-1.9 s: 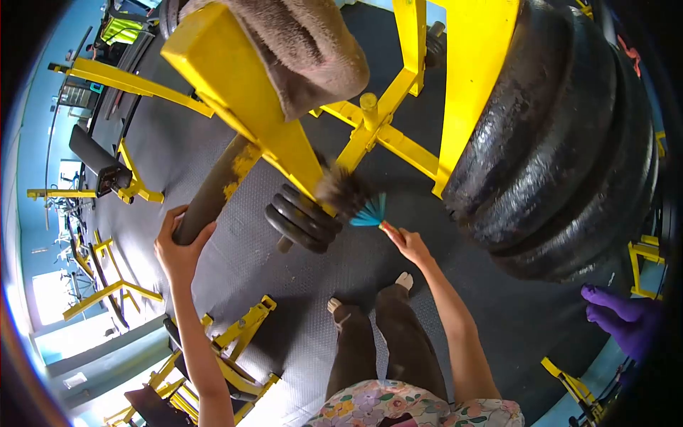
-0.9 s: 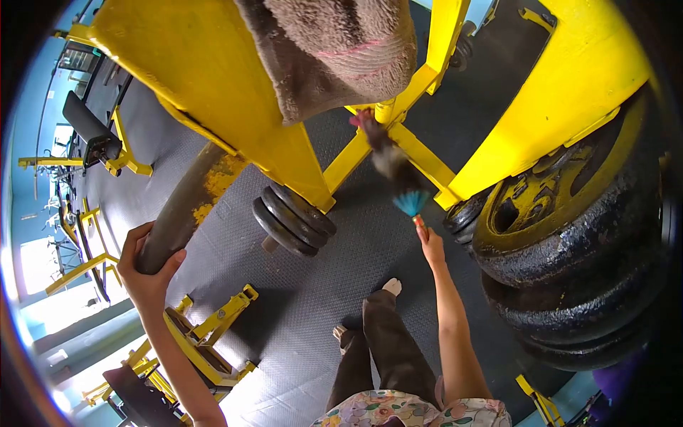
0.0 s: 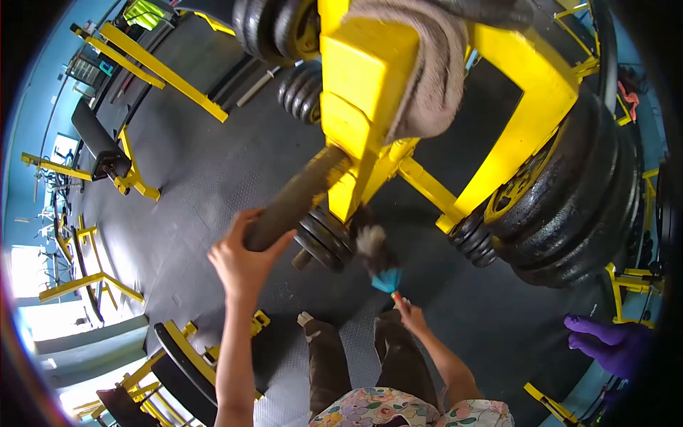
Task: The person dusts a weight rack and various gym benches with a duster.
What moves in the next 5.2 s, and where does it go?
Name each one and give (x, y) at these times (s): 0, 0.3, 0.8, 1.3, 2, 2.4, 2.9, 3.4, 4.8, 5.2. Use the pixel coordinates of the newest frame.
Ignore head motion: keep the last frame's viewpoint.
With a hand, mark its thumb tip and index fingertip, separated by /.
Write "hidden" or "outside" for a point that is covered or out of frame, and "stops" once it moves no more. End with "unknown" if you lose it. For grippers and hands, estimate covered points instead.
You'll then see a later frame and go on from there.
feather duster with teal collar: (381, 263) (339, 276) (244, 205) (270, 59) (291, 102) (282, 108) (279, 124) (268, 105) (298, 141) (303, 138)
left hand: (289, 232)/(259, 214) (272, 238)/(243, 219) (250, 242)/(246, 206) (212, 46)/(206, 21) outside outside outside outside (330, 74)/(339, 60) (333, 82)/(339, 70)
right hand: (401, 302)/(400, 311) (337, 331)/(327, 341) (226, 269)/(218, 277) (230, 122)/(218, 130) (254, 143)/(241, 151) (236, 147)/(229, 151) (240, 166)/(243, 174) (224, 158)/(229, 166) (263, 171)/(257, 176) (268, 164)/(266, 167)

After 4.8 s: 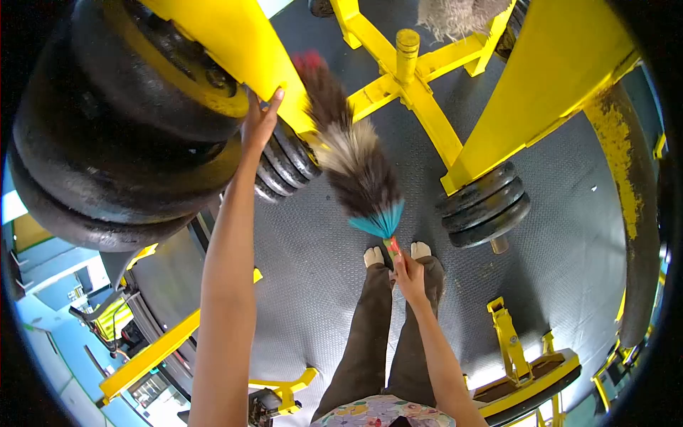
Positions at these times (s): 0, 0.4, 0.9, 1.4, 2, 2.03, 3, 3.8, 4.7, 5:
feather duster with teal collar: (363, 187) (354, 179) (359, 171) (358, 164) (353, 227) (349, 238) (249, 211) (222, 178) (295, 230) (292, 183)
left hand: (283, 91)/(259, 77) (291, 101)/(272, 89) (309, 114)/(286, 103) (311, 117)/(295, 107) (276, 161)/(255, 150) (271, 163)/(251, 152) (247, 196)/(251, 193) (232, 173)/(243, 170) (229, 175)/(219, 156) (238, 173)/(228, 162)
right hand: (395, 255)/(394, 265) (378, 243)/(376, 247) (386, 222)/(391, 227) (386, 213)/(390, 220) (362, 293)/(363, 298) (362, 298)/(363, 302) (272, 270)/(289, 282) (225, 227)/(228, 242) (288, 289)/(300, 298) (310, 243)/(318, 248)

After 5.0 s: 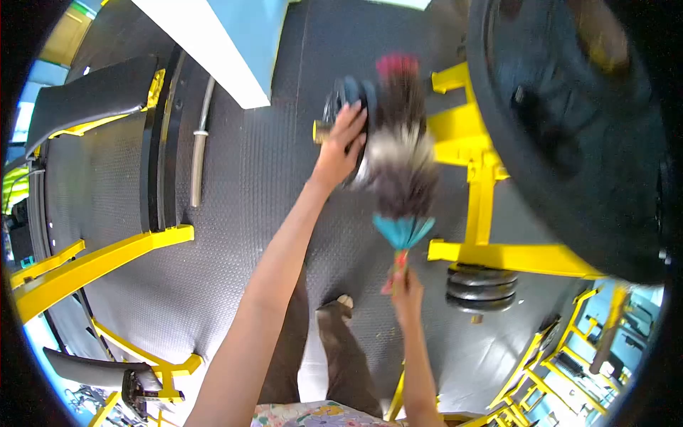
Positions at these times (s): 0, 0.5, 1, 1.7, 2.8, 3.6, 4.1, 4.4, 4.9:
feather duster with teal collar: (403, 194) (389, 231) (380, 225) (342, 182) (354, 230) (373, 234) (370, 216) (355, 210) (357, 209)
left hand: (361, 137)/(365, 115) (358, 151)/(360, 136) (338, 193)/(328, 180) (333, 187)/(323, 173) (335, 184)/(322, 172) (335, 186)/(323, 174) stops
right hand: (397, 271)/(393, 277) (383, 259)/(384, 263) (372, 256)/(373, 260) (350, 191)/(346, 201) (365, 266)/(359, 273) (379, 273)/(374, 281) (365, 249)/(359, 257) (355, 243)/(349, 250) (356, 242)/(351, 249)

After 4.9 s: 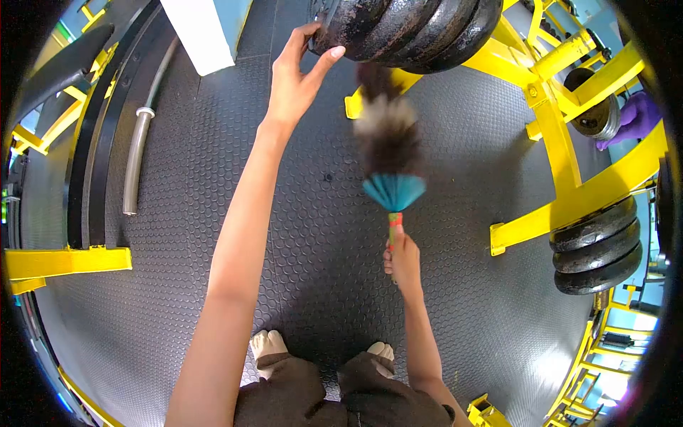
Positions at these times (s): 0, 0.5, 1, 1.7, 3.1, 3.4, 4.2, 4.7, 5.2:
feather duster with teal collar: (391, 157) (375, 166) (420, 197) (467, 188) (439, 168) (446, 160) (451, 109) (466, 134) (512, 145)
left hand: (342, 51)/(321, 29) (341, 52)/(321, 28) (343, 57)/(318, 29) (375, 69)/(372, 63) (398, 74)/(380, 64) (380, 72)/(373, 65) (398, 58)/(383, 46) (398, 75)/(388, 58) (407, 77)/(392, 62)
right hand: (399, 225)/(390, 246) (403, 226)/(395, 246) (460, 255)/(462, 265) (474, 241)/(473, 251) (441, 232)/(421, 247) (445, 227)/(421, 245) (475, 144)/(479, 147) (475, 186)/(469, 199) (509, 202)/(500, 215)

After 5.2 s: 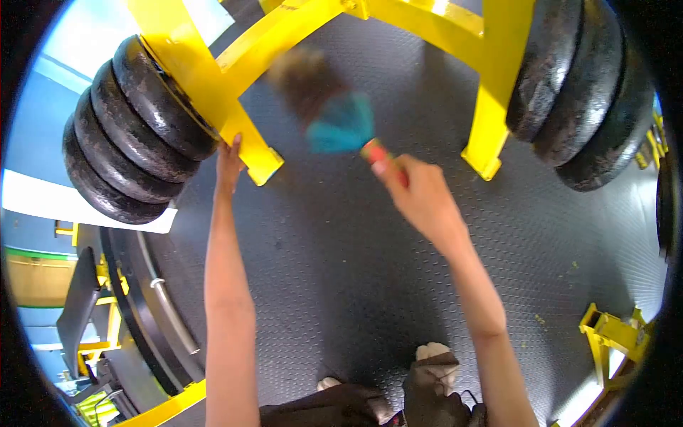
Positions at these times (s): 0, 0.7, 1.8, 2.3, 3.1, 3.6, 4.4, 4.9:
feather duster with teal collar: (326, 107) (530, 172) (513, 227) (543, 222) (535, 244) (577, 197) (602, 75) (573, 48)
left hand: (238, 136)/(227, 131) (438, 68)/(404, 49) (609, 173)/(562, 90) (610, 172)/(565, 93) (615, 182)/(589, 80) unknown
right hand: (380, 166)/(398, 179) (562, 252)/(565, 265) (551, 282)/(557, 289) (558, 310)/(555, 322) (548, 294)/(544, 306) (601, 210)/(598, 228) (622, 91)/(623, 107) (601, 61)/(602, 77)

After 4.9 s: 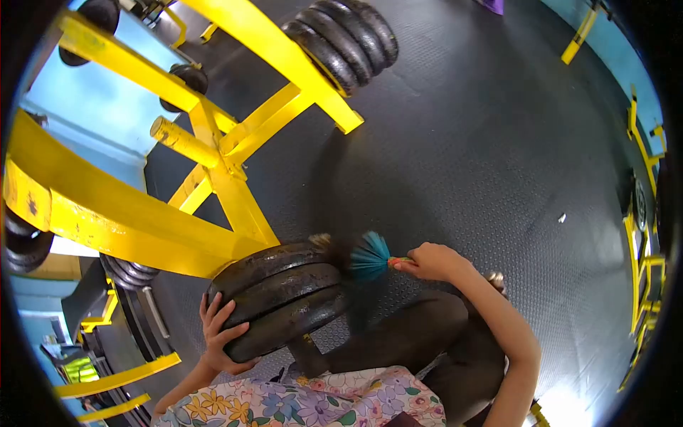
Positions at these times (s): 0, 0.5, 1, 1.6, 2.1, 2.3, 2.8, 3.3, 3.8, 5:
feather duster with teal collar: (352, 256) (330, 229) (348, 233) (300, 180) (329, 166) (327, 205) (286, 125) (240, 76) (282, 115) (257, 130)
left hand: (259, 358)/(249, 326) (259, 366)/(202, 297) (241, 369)/(199, 291) (214, 285)/(175, 288) (209, 237)/(172, 276) (209, 239)/(171, 276) (214, 235)/(177, 274) (212, 240)/(174, 276) (214, 240)/(178, 273) (213, 237)/(180, 269)
right hand: (397, 269)/(414, 272) (375, 216)/(390, 212) (378, 213)/(388, 213) (344, 169)/(351, 158) (384, 166)/(390, 164) (375, 186)/(379, 182) (338, 121)/(349, 118) (304, 73)/(317, 77) (325, 108)/(342, 109) (300, 122)/(313, 122)

